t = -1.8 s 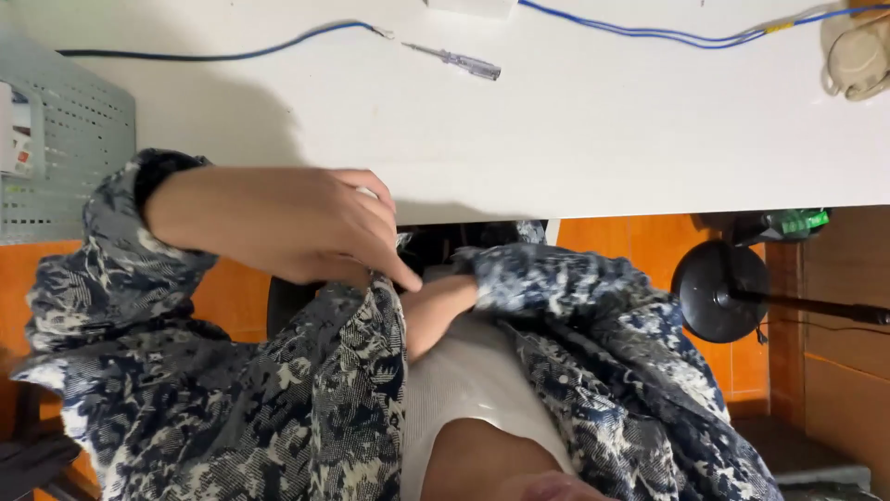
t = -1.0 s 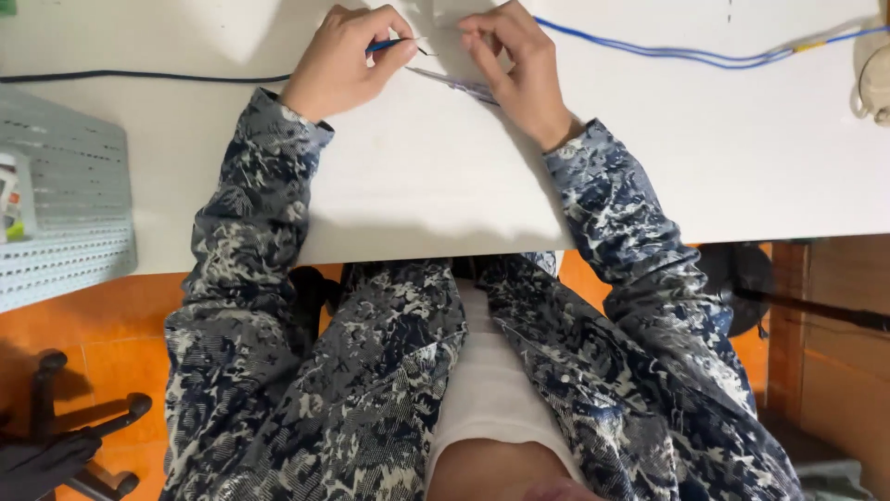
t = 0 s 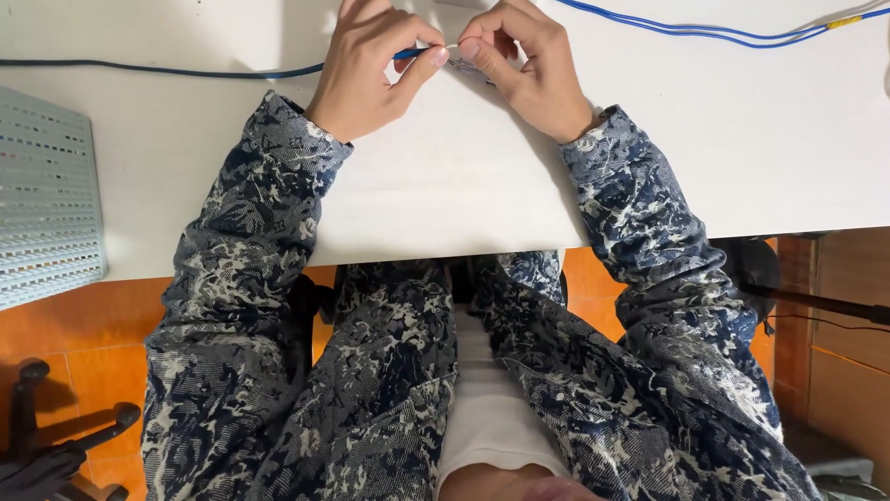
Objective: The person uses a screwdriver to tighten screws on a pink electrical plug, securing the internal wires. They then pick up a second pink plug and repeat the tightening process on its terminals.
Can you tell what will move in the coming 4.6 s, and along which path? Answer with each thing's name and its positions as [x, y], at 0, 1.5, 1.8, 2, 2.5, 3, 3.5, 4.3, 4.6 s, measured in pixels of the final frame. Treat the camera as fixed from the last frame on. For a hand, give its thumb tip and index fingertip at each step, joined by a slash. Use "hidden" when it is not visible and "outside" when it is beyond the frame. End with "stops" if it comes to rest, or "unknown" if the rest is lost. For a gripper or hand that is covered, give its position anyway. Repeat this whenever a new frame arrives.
left hand: [443, 48]/[432, 55] [436, 36]/[425, 43] [436, 36]/[424, 43] [434, 31]/[421, 42] [437, 37]/[426, 46] [441, 42]/[431, 52] stops
right hand: [465, 41]/[463, 48] [466, 45]/[464, 52] [465, 43]/[464, 53] [465, 46]/[464, 49] [457, 53]/[461, 48] [458, 56]/[463, 60] [462, 51]/[451, 55] [461, 58]/[454, 53] [460, 58]/[455, 55]

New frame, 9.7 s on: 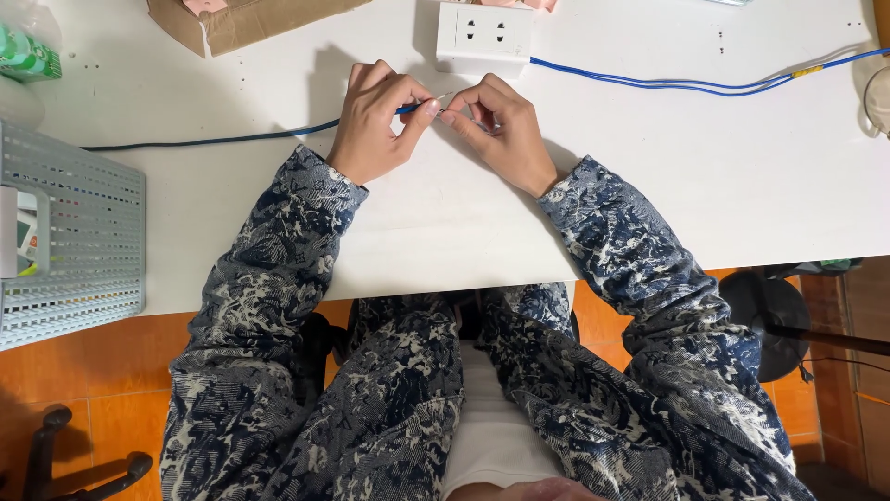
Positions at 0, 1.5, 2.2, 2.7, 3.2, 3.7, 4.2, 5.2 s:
dark blue cable with stripped end: [264, 136] [243, 127] stops
clear-handled screwdriver: hidden [517, 43] [524, 42] [527, 34] [517, 45] [506, 53] stops
pink two-pin plug: hidden hidden [393, 33] [420, 72] [455, 110] stops
left hand: [433, 102]/[425, 108] [404, 41]/[425, 6] [404, 37]/[388, 23] [432, 87]/[424, 50] [465, 123]/[459, 95] [459, 122]/[457, 95] stops
right hand: [447, 115]/[450, 114] [513, 44]/[508, 20] [510, 45]/[523, 39] [527, 32]/outside [516, 37]/outside [500, 52]/outside [492, 53]/outside [491, 51]/outside

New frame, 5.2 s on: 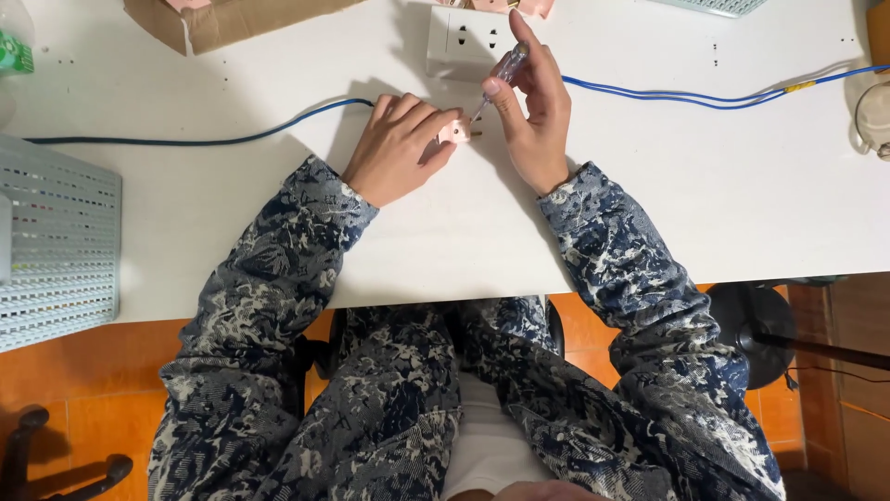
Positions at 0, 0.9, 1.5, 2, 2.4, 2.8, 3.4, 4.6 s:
clear-handled screwdriver: [499, 79] [498, 79] [498, 80] [485, 91] [478, 99] [471, 103] stops
left hand: [452, 140]/[457, 113] [453, 144]/[457, 125] [456, 145]/[456, 125] [454, 138]/[451, 118] [458, 145]/[453, 122] [459, 148]/[449, 127] [455, 149]/[447, 135] [456, 147]/[447, 137]
right hand: [489, 78]/[519, 16] [487, 80]/[516, 19] [493, 84]/[515, 23] [482, 92]/[482, 87] [475, 103]/[479, 51] [467, 107]/[471, 65] [477, 104]/[467, 67] [476, 105]/[469, 63]

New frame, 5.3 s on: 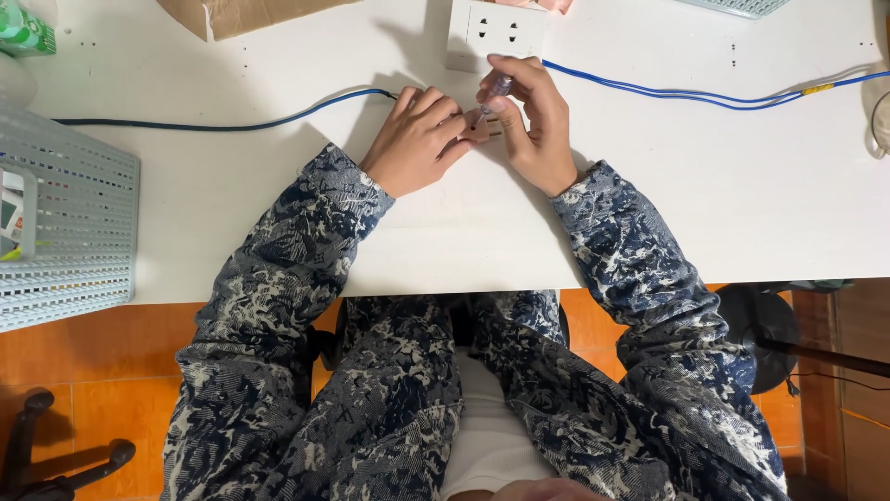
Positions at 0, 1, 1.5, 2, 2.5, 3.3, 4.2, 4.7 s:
clear-handled screwdriver: [492, 97] [487, 99] [491, 99] [490, 98] [492, 98] [492, 98] [537, 85] [528, 114]
pink two-pin plug: [476, 129] [475, 131] [475, 131] [475, 131] [475, 130] [476, 130] [480, 119] [462, 111]
left hand: [472, 141]/[466, 129] [470, 140]/[462, 131] [470, 142]/[462, 130] [471, 141]/[465, 129] [471, 140]/[464, 132] [471, 140]/[462, 132] [471, 130]/[470, 115] [443, 94]/[445, 73]
right hand: [492, 100]/[489, 68] [482, 102]/[482, 71] [497, 98]/[489, 57] [483, 101]/[482, 68] [497, 97]/[489, 61] [498, 96]/[486, 61] [548, 71]/[540, 53] [508, 107]/[503, 107]

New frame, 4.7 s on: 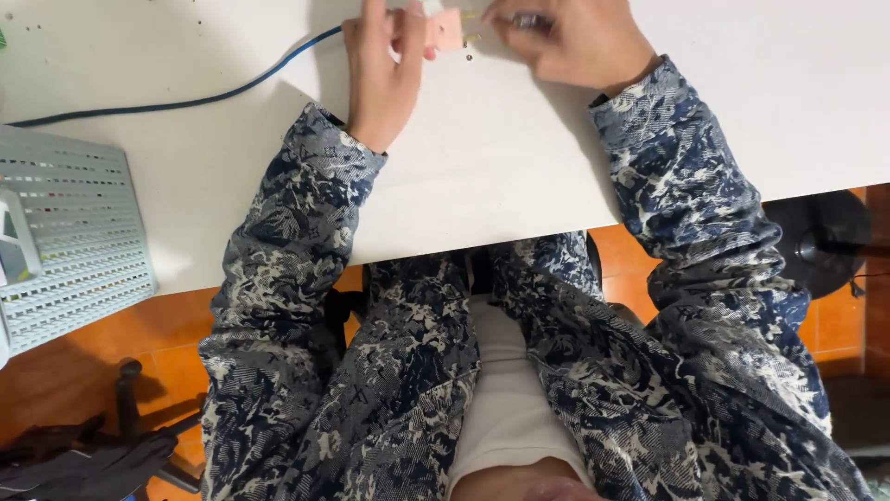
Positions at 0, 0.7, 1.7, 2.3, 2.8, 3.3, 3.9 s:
clear-handled screwdriver: [528, 21] [517, 60] [501, 70] [523, 16] outside [510, 6] [477, 29]
pink two-pin plug: [444, 31] outside [450, 64] [452, 67] [451, 67] [455, 72] [456, 74]
pink plug cover: hidden hidden hidden [468, 8] [485, 34] stops
small metal screw: [469, 57] [463, 42] [432, 18] stops
left hand: [418, 12]/outside outside [432, 38]/[429, 17] [454, 89]/[442, 9] [463, 73]/[456, 48] [466, 77]/[455, 64] [467, 77]/[454, 66]
right hand: [502, 15]/[496, 16] [484, 56]/[463, 59] [455, 80]/[447, 43] [490, 16]/[471, 14] [491, 1]/[520, 2] unknown

